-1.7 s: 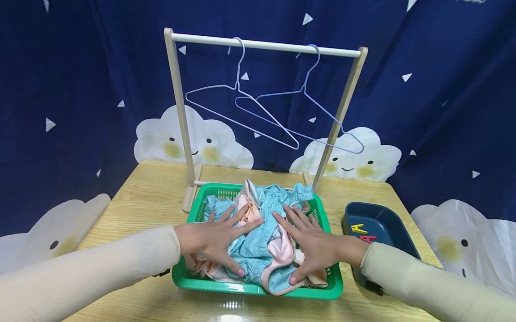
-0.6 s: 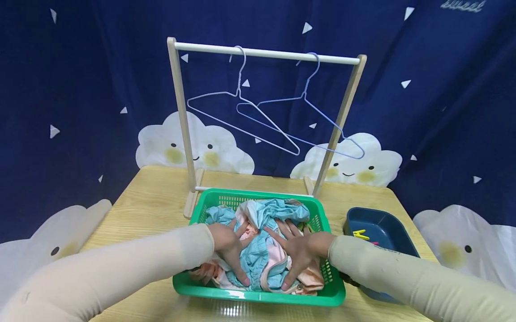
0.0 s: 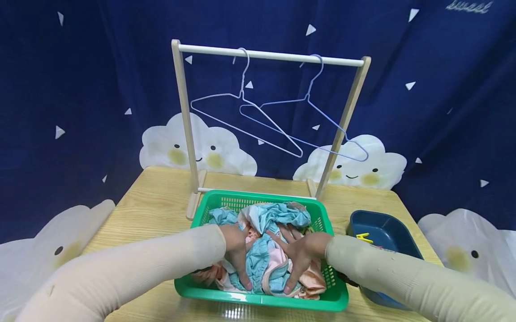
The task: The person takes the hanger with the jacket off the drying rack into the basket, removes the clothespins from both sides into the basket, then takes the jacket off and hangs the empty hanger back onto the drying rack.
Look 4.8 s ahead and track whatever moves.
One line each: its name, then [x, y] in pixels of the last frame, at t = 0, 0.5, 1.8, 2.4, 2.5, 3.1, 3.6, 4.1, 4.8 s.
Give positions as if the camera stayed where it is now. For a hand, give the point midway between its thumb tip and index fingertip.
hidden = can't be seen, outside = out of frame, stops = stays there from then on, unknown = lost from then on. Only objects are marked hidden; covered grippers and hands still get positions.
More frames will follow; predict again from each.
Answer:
left hand: [256, 261] [255, 260] [256, 260] [254, 260] [253, 259] [258, 260] [260, 250] [260, 240] [247, 219]
right hand: [275, 258] [276, 257] [277, 258] [276, 258] [277, 257] [277, 252] [282, 246] [287, 241] [293, 225]

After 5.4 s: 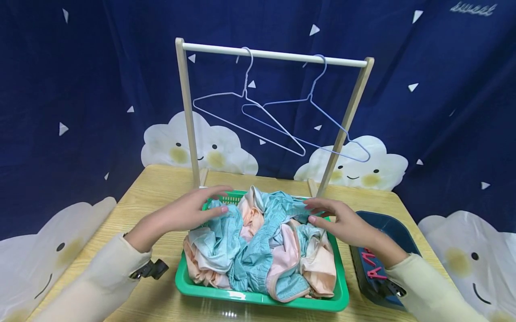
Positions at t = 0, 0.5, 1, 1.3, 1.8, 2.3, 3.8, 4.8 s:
left hand: [232, 199] [214, 200] [201, 208] [197, 211] [192, 222] [193, 229] stops
right hand: [309, 210] [322, 212] [334, 220] [338, 228] [337, 241] stops

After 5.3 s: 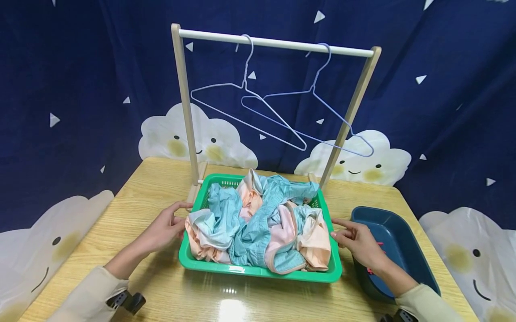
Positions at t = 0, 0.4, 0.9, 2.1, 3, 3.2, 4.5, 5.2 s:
left hand: [195, 212] [195, 211] [195, 211] [195, 210] [195, 209] [195, 209] [188, 208] [183, 207]
right hand: [333, 225] [333, 225] [333, 225] [333, 224] [333, 223] [333, 223] [339, 227] [361, 234]

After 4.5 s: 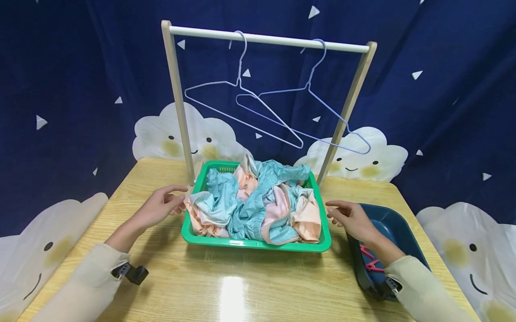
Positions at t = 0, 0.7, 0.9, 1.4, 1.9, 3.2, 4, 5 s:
right hand: [329, 206] [349, 211] [359, 215] [381, 219] [399, 224] [417, 243] [415, 241] [408, 234]

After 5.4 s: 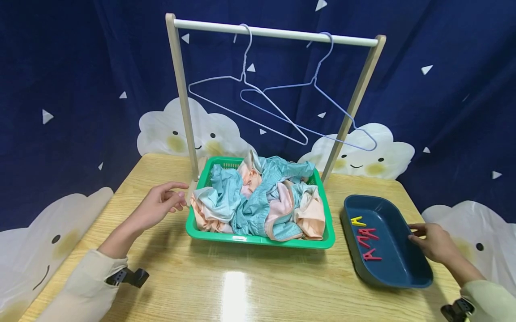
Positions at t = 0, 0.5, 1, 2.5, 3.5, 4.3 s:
dark blue clothespin tub: [385, 241] [382, 240] [378, 240] stops
left hand: [188, 190] [187, 189] [187, 186] [189, 188] [189, 183] [196, 178]
right hand: [411, 231] [409, 231] [405, 231] [397, 228] [386, 216] [367, 207]

